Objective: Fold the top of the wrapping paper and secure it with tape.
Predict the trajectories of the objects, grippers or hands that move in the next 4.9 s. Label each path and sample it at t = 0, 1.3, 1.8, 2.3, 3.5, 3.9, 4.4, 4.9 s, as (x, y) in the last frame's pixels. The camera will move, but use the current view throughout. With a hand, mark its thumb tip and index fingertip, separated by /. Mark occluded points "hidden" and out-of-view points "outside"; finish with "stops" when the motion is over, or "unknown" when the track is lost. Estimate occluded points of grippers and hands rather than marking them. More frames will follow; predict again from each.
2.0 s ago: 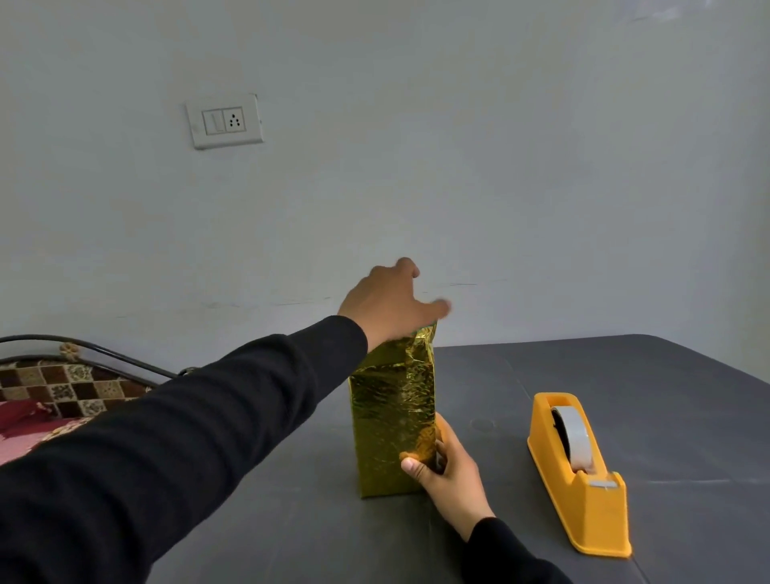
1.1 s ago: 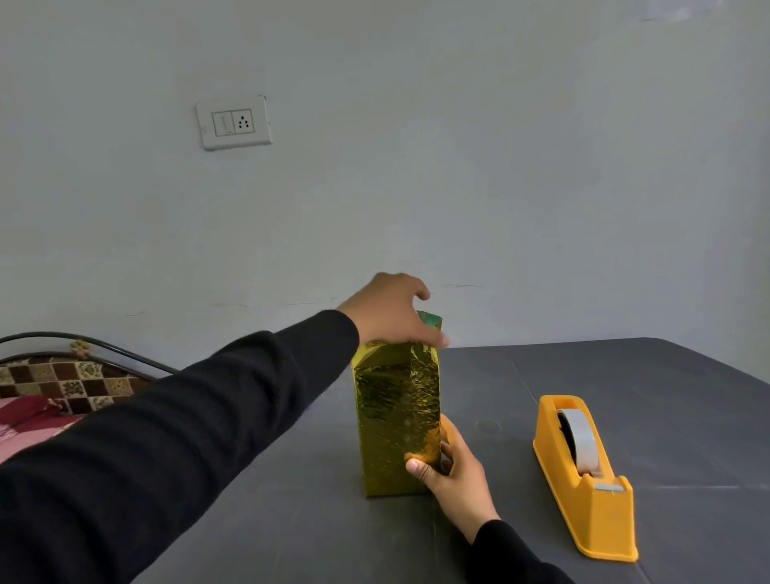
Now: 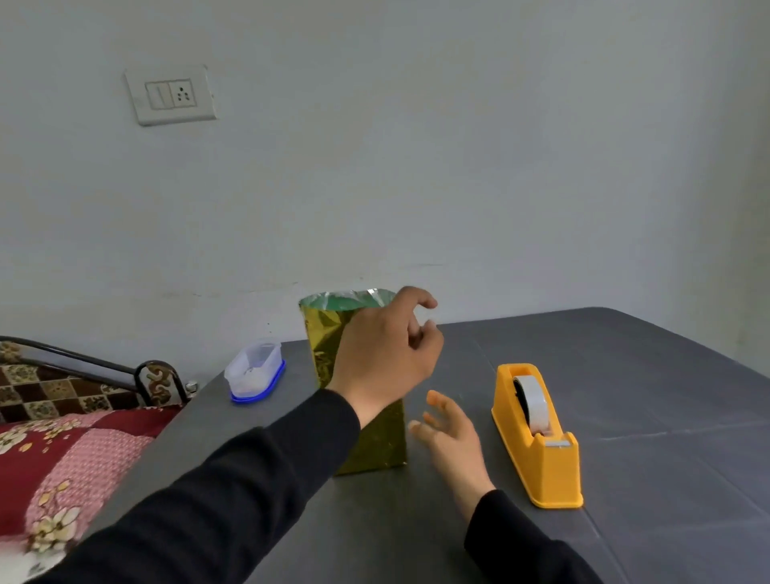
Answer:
strip of clear tape: hidden (544, 440) (564, 466) hidden (549, 411) (477, 345) (380, 286) (348, 299)
left hand: (431, 320)/(434, 305) (566, 475)/(523, 396) (531, 454)/(523, 399) (571, 443)/(564, 401) (546, 385)/(548, 353) (428, 313)/(416, 273) (297, 330)/(306, 324) (346, 335)/(349, 318)
right hand: (410, 423)/(426, 391) (548, 448)/(553, 450) (554, 463)/(563, 487) (644, 447)/(595, 449) (556, 416)/(567, 389) (484, 353)/(499, 330) (377, 279)/(398, 256) (346, 296)/(367, 270)

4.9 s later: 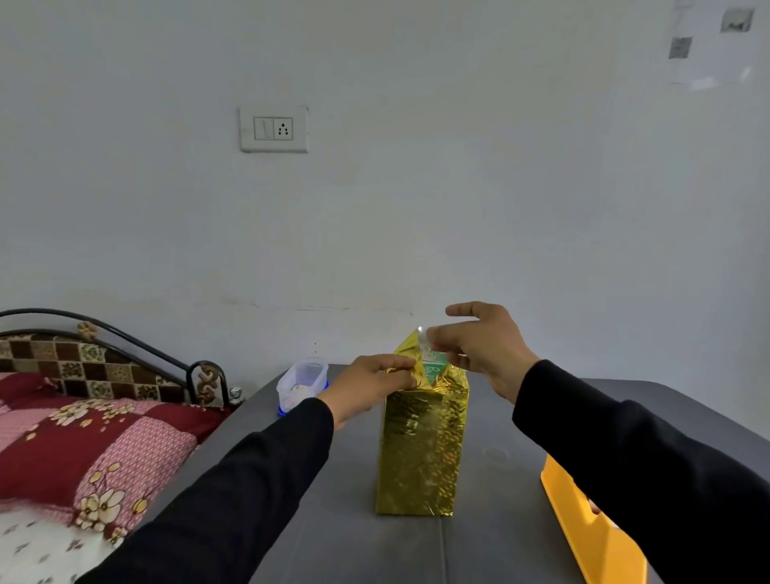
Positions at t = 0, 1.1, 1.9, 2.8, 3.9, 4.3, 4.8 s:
strip of clear tape: (426, 338) (422, 355) (423, 359) (420, 365) hidden hidden hidden
left hand: (418, 373)/(420, 356) (427, 387)/(415, 355) (428, 387)/(417, 354) (424, 388)/(414, 354) (428, 389)/(417, 353) (427, 390)/(417, 354) (427, 363)/(413, 333)
right hand: (426, 336)/(445, 314) (430, 368)/(436, 338) (431, 363)/(438, 334) (426, 367)/(442, 332) (437, 357)/(442, 370) (415, 363)/(435, 355) (450, 350)/(472, 340)

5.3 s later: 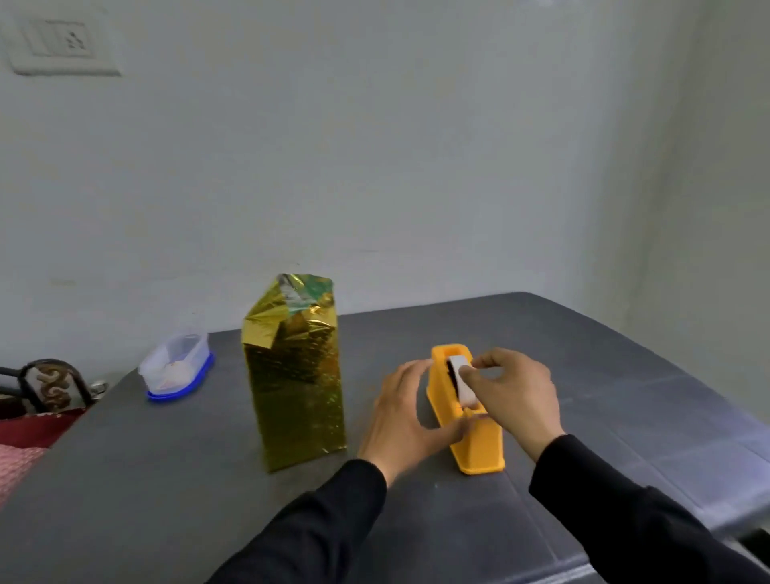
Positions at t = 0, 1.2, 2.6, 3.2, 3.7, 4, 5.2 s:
strip of clear tape: hidden (481, 418) (511, 372) (396, 320) (341, 311) hidden hidden
left hand: (470, 418)/(441, 361) (464, 422)/(449, 378) (506, 351)/(499, 313) (359, 262)/(335, 210) (319, 280)/(306, 262) (325, 280)/(308, 252) (318, 333)/(293, 305)
right hand: (462, 364)/(472, 366) (481, 417)/(488, 439) (535, 383)/(531, 367) (398, 331)/(410, 317) (337, 307)/(370, 288) (335, 311)/(360, 298) (318, 318)/(345, 302)

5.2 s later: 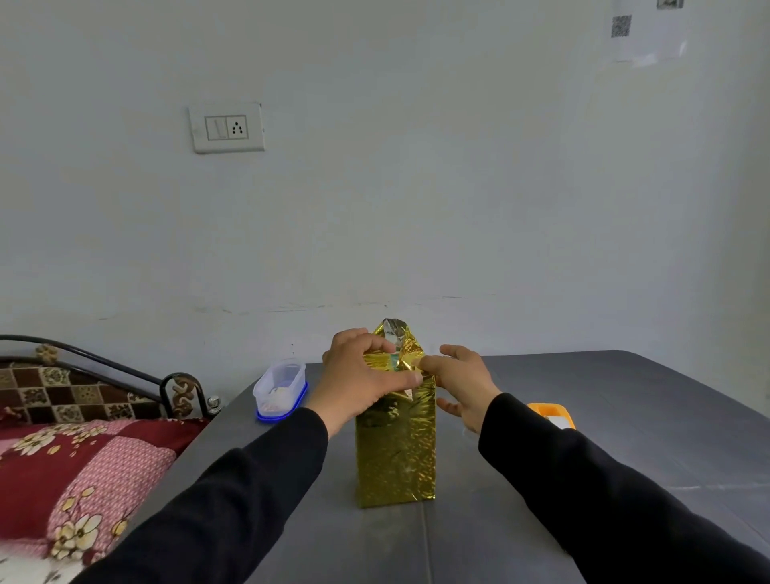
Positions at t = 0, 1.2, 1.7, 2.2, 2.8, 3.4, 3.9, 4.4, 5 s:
strip of clear tape: hidden hidden hidden hidden hidden (386, 346) (387, 356) (390, 362) hidden
left hand: (421, 377)/(398, 349) (429, 392)/(416, 341) (403, 325)/(403, 323) (414, 380)/(406, 350) (409, 389)/(398, 350) (408, 390)/(395, 349) (412, 391)/(402, 357) stops
right hand: (416, 363)/(438, 349) (414, 368)/(433, 349) (412, 369)/(435, 353) (413, 363)/(438, 347) (409, 347)/(436, 335) (395, 352)/(405, 340) (394, 362)/(405, 346) (392, 366)/(406, 340) (394, 356)/(398, 347)

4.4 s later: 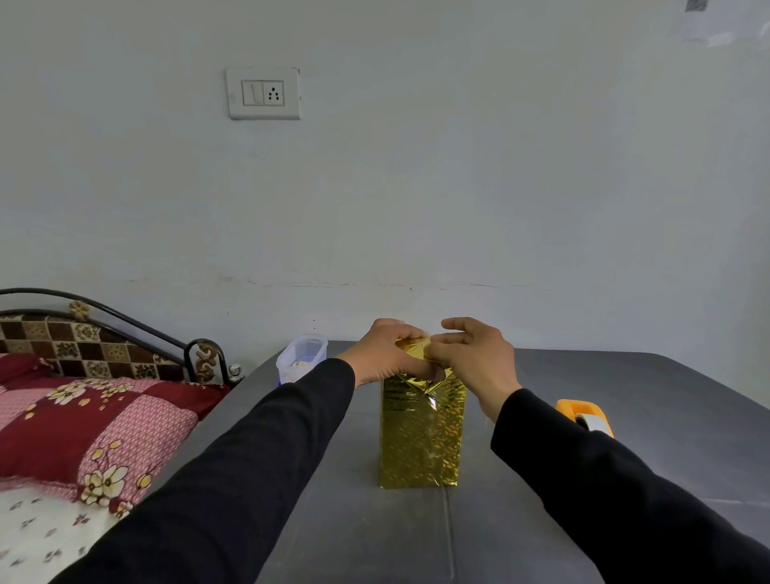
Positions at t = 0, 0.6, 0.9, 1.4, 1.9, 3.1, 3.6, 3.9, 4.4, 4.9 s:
left hand: (444, 375)/(432, 336) (441, 372)/(433, 342) (440, 371)/(431, 342) (443, 371)/(433, 343) (440, 371)/(434, 348) (442, 375)/(432, 341) (460, 351)/(444, 307) (588, 433)/(589, 405) (635, 515)/(592, 437) (638, 518)/(597, 438)
right hand: (427, 349)/(440, 323) (430, 338)/(434, 330) (422, 341)/(435, 340) (417, 343)/(433, 339) (417, 339)/(431, 337) (415, 337)/(427, 347) (489, 329)/(486, 341) (565, 391)/(552, 392) (607, 460)/(633, 479) (613, 464)/(610, 471)

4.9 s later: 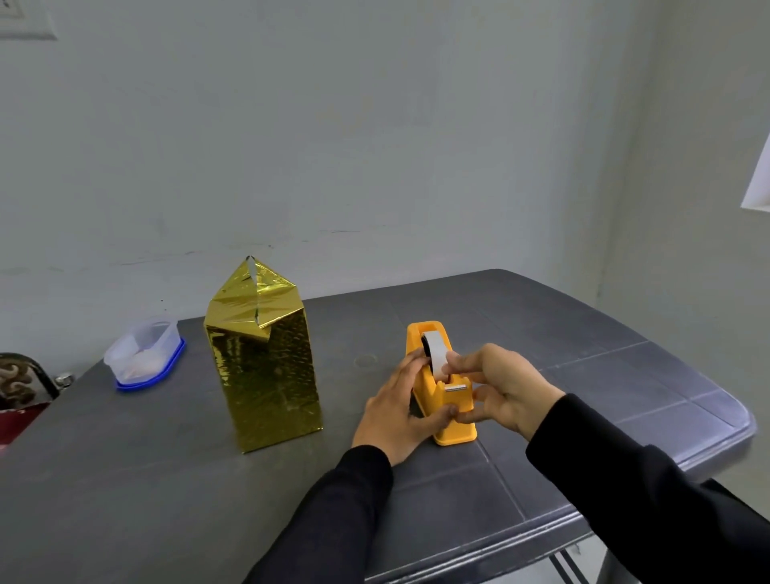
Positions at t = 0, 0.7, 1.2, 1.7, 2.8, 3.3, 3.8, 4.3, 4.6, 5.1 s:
strip of clear tape: hidden (458, 395) (477, 412) (476, 385) (310, 265) hidden hidden hidden hidden (316, 257)
left hand: (461, 406)/(432, 350) (428, 381)/(428, 354) (429, 378)/(420, 349) (473, 377)/(484, 333) (231, 260)/(199, 194) (266, 293)/(263, 288) (269, 290)/(238, 254) (257, 294)/(254, 300) (253, 301)/(248, 307) (246, 294)/(250, 305)
right hand: (442, 368)/(441, 375) (455, 394)/(449, 414) (522, 382)/(470, 421) (519, 355)/(457, 388) (308, 271)/(325, 241) (284, 281)/(319, 243) (272, 278)/(320, 252) (279, 298)/(323, 253) (266, 286)/(323, 251) (266, 277)/(327, 241)

